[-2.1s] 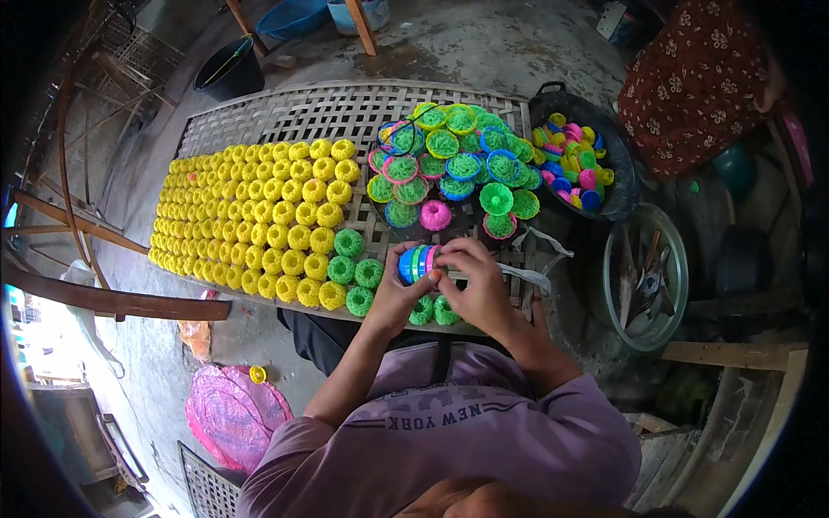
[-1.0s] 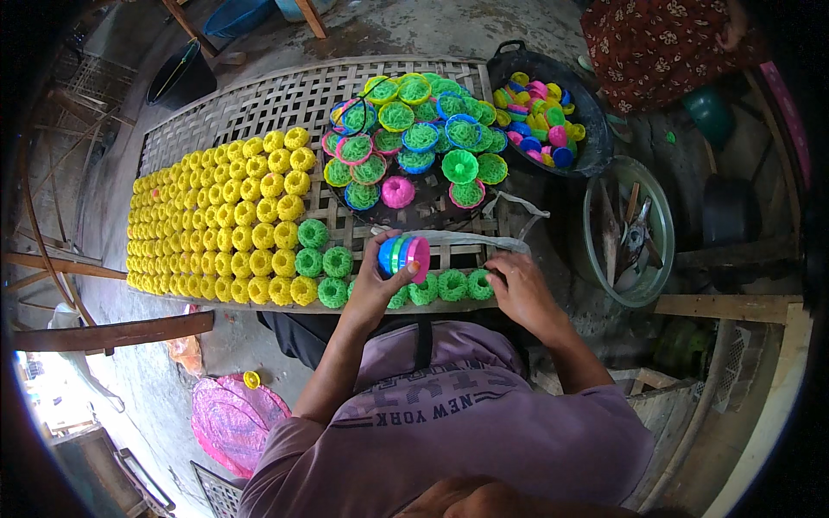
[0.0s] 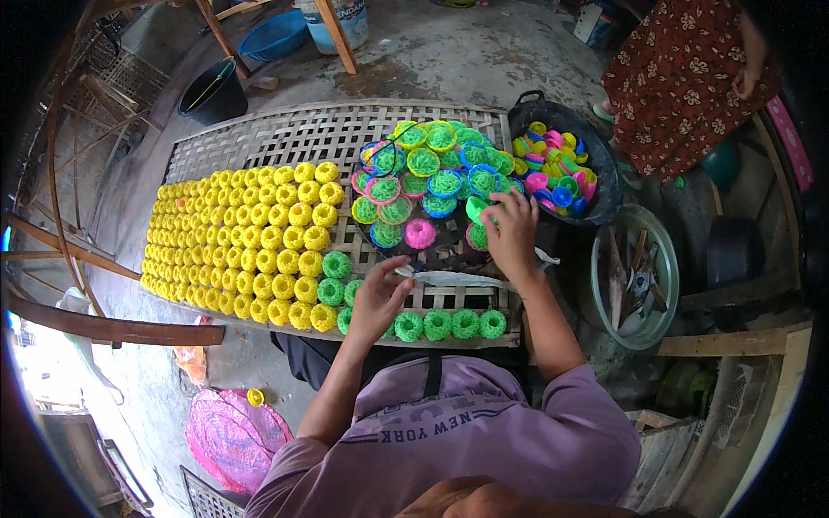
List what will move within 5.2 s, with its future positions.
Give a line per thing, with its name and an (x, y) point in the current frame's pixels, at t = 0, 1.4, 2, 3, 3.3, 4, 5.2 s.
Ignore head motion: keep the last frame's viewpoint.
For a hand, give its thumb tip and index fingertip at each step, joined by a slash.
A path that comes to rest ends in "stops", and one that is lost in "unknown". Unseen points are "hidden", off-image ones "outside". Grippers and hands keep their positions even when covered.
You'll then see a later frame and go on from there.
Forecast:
pink plastic mold: (418, 233) (366, 280) (363, 285) (322, 279) (345, 287) (377, 303) (335, 288)
pink plastic mold: (478, 237) (478, 237) (478, 237) (478, 237) (469, 241) (391, 296) (347, 285)
green noodle cake: hidden (373, 279) (378, 287) (373, 308) stops
green noodle cake: (479, 236) (479, 236) (479, 236) (479, 236) (469, 242) (392, 297) (411, 304)
left hand: (414, 282)/(405, 259) (360, 286)/(364, 287) (370, 298)/(357, 297) (322, 290)/(309, 289) (333, 290)/(332, 281) (355, 315)/(364, 285) (339, 284)/(322, 266)
right hand: (486, 219)/(489, 210) (393, 271)/(386, 263) (397, 278)/(380, 270) (394, 300)/(383, 285) (463, 268)/(453, 233) (372, 348)/(362, 299) (408, 307)/(409, 285)

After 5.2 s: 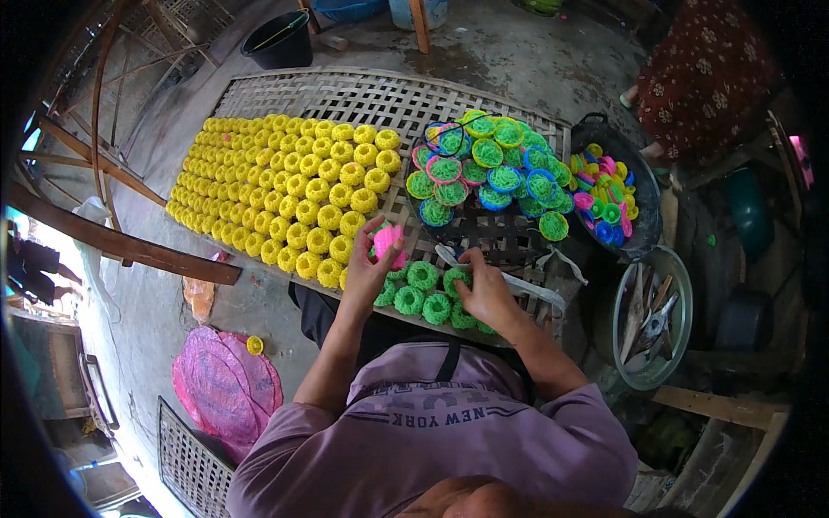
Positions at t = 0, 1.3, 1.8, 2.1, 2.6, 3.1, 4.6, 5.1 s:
black wire tray of filled molds: (491, 184) (491, 184) (491, 184) (491, 184) (491, 184) (491, 184) (504, 175) (529, 168)
pink plastic mold: (386, 246) (447, 260) (450, 264) (443, 260) (427, 246) (440, 251) hidden hidden
pink plastic mold: (395, 247) (452, 262) (456, 266) (450, 263) (434, 247) (447, 254) hidden hidden
yellow plastic mold: (553, 227) (457, 266) (457, 263) (454, 265) (437, 251) (449, 259) hidden hidden
green noodle cake: (553, 225) (460, 267) (471, 261) (476, 258) (483, 281) (481, 293) stops
left hand: (401, 241)/(383, 219) (455, 252)/(466, 238) (464, 259)/(461, 238) (457, 254)/(453, 234) (449, 246)/(438, 223) (462, 253)/(446, 224) (409, 221)/(405, 203) (398, 213)/(395, 199)
right hand: (458, 281)/(465, 259) (477, 287)/(484, 252) (477, 279)/(474, 266) (503, 259)/(496, 245) (498, 279)/(506, 262) (510, 289)/(510, 269) (584, 204)/(592, 203) (608, 163)/(608, 161)

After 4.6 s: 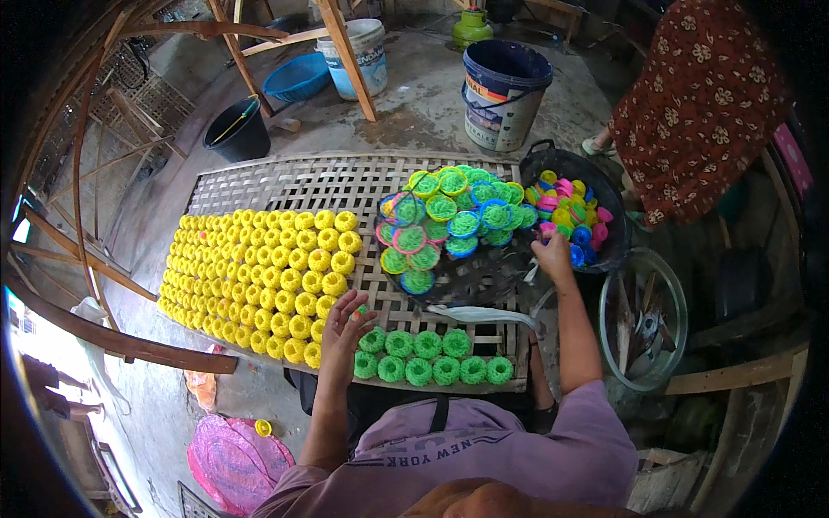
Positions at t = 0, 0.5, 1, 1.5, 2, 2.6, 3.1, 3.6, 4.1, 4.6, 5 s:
black wire tray of filled molds: (456, 233) (481, 217) (476, 227) stops
blue plastic mold: hidden hidden hidden hidden (410, 250) (342, 346) (328, 348) (329, 344) (285, 340) (299, 339) (337, 335)
green noodle cake: hidden hidden hidden hidden (395, 260) hidden hidden (328, 349) (356, 330) (347, 339) (347, 339)
left hand: (356, 311)/(354, 293) (347, 305)/(346, 290) (348, 329)/(347, 310) (300, 356)/(302, 339) (339, 352)/(348, 333) (348, 354)/(343, 329) (338, 356)/(327, 333) (343, 355)/(322, 331) (295, 347)/(275, 329) (308, 345)/(290, 328) (320, 335)/(335, 320)
right hand: (533, 244)/(542, 240) (553, 194)/(553, 191) (441, 244)/(437, 234) (430, 237)/(434, 203) (408, 270)/(407, 234) (353, 353)/(346, 341) (339, 354)/(330, 342) (353, 326)/(342, 328) (363, 320)/(368, 304) (367, 310)/(365, 305) (433, 258)/(446, 228)

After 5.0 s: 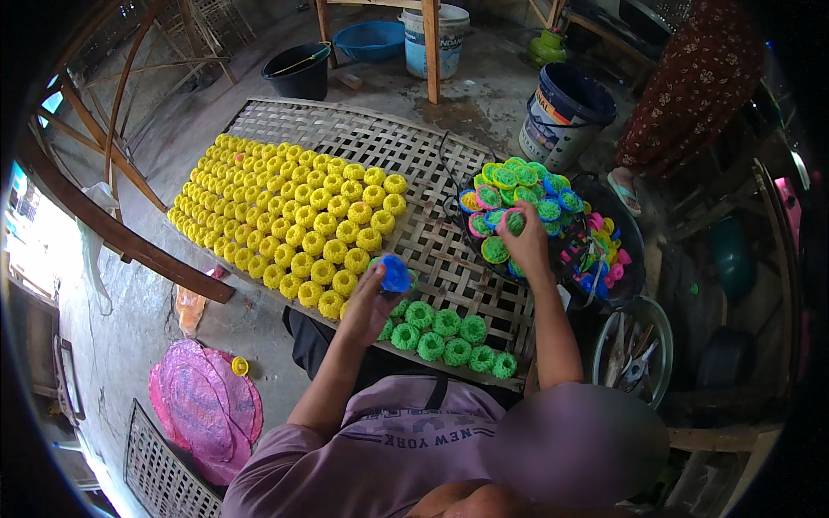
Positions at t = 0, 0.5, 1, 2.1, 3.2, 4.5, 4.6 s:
blue plastic mold: (392, 273) (422, 285) (405, 280) (374, 265) (413, 289) (407, 278) (407, 278)
pink plastic mold: (513, 223) (433, 280) (417, 279) (387, 265) (421, 288) (416, 278) (415, 278)
salmon plastic mold: hidden hidden (455, 234) (450, 223) (429, 288) (424, 277) (424, 277)
green noodle cake: (516, 223) (436, 279) (424, 275) (434, 284) stops
green noodle cake: hidden hidden (455, 233) (450, 222) (449, 274) (461, 288) (461, 288)
left hand: (378, 268)/(392, 258) (414, 271)/(437, 269) (420, 285)/(410, 259) (389, 264)/(374, 247) (416, 277)/(428, 271) (411, 266)/(415, 260) (412, 267)/(417, 262)
right hand: (498, 226)/(515, 203) (431, 301)/(433, 255) (430, 279)/(428, 274) (457, 249)/(447, 226) (465, 270)/(453, 264) (486, 250)/(503, 224) (485, 250)/(502, 224)

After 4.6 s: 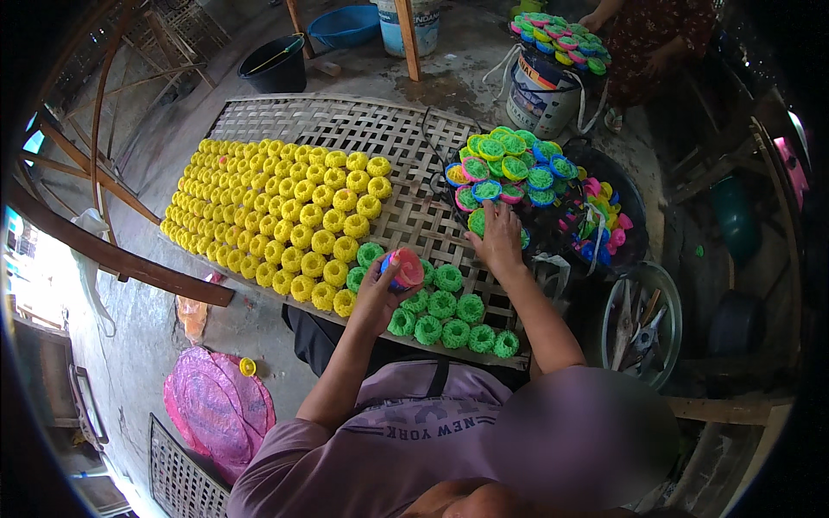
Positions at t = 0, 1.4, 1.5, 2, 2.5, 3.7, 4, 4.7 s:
blue plastic mold: (390, 269) (420, 271) (411, 267) (402, 263) (424, 265) (429, 276) (419, 266) (421, 261)
pink plastic mold: (398, 269) (430, 269) (420, 265) (411, 263) (429, 266) (436, 276) (427, 268) (429, 263)
salmon plastic mold: (407, 268) (439, 268) (428, 264) (418, 262) (435, 266) (444, 276) (434, 267) (437, 263)
yellow plastic mold: (481, 223) (447, 266) (437, 262) (430, 262) (441, 264) (452, 275) (443, 267) (446, 262)
blue plastic mold: (517, 239) (517, 239) (517, 239) (518, 231) (451, 264) (458, 279) (446, 270) (448, 268)
green noodle cake: (481, 221) (484, 266) (482, 269) (477, 275) stops
green noodle cake: (517, 238) (517, 238) (517, 238) (518, 230) (453, 264) (475, 272) (513, 278) (498, 309)
left hand: (393, 259)/(400, 251) (448, 279)/(427, 249) (440, 273)/(420, 247) (425, 264)/(406, 245) (432, 265)/(432, 257) (459, 282)/(434, 263) (450, 281)/(419, 251) (452, 275)/(426, 246)
right hand: (475, 234)/(490, 205) (485, 266)/(489, 253) (486, 267)/(489, 257) (508, 251)/(515, 235) (446, 285)/(471, 244) (492, 274)/(483, 260) (518, 280)/(518, 264) (514, 291)/(515, 277)

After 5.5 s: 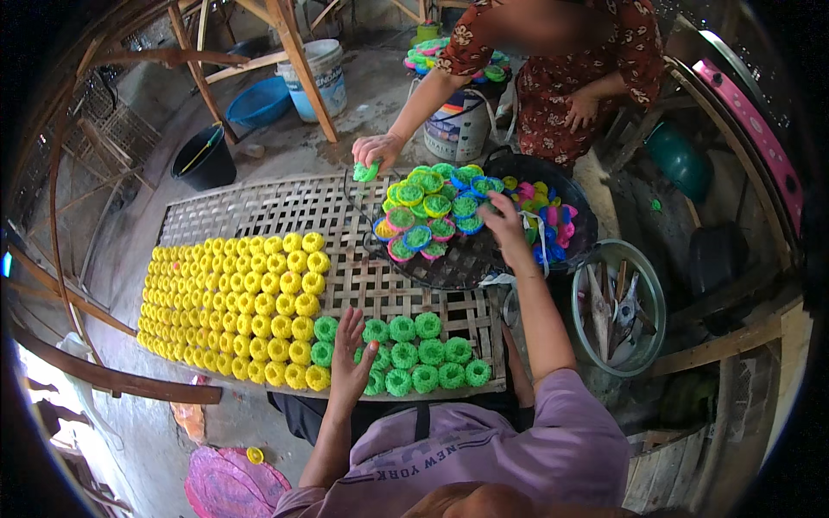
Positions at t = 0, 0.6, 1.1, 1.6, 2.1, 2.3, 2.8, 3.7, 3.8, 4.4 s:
pink plastic mold: hidden (472, 223) (435, 287) (394, 342) (389, 344) (388, 338) (371, 336) (377, 341) (381, 344) (388, 340)
blue plastic mold: hidden (483, 210) (454, 267) (417, 327) (417, 333) (413, 326) (391, 318) (399, 326) (400, 329) (406, 333)
blue plastic mold: hidden (494, 226) (457, 287) (424, 356) (421, 360) (420, 351) (403, 340) (423, 315) (410, 329) (416, 334)
green noodle cake: hidden (483, 208) (457, 259) (421, 325) (438, 314) (460, 305) (450, 318) hidden hidden hidden
green noodle cake: hidden (496, 225) (468, 281) (428, 354) (424, 358) (422, 349) (405, 338) (416, 329) (417, 328) (426, 328)
left hand: (377, 344)/(350, 309) (374, 345)/(355, 316) (406, 315)/(409, 294) (416, 344)/(411, 322) (413, 344)/(407, 326) (411, 337)/(404, 320) (391, 331)/(382, 315) (397, 337)/(388, 319) (400, 340)/(391, 319) (414, 337)/(405, 323)
right hand: (485, 213)/(489, 193) (487, 224)/(487, 210) (457, 292)/(459, 261) (427, 337)/(419, 328) (455, 310)/(443, 302) (462, 309)/(461, 296) (467, 318)/(465, 308) (442, 325)/(435, 317) (430, 340)/(419, 329) (440, 329)/(435, 318)

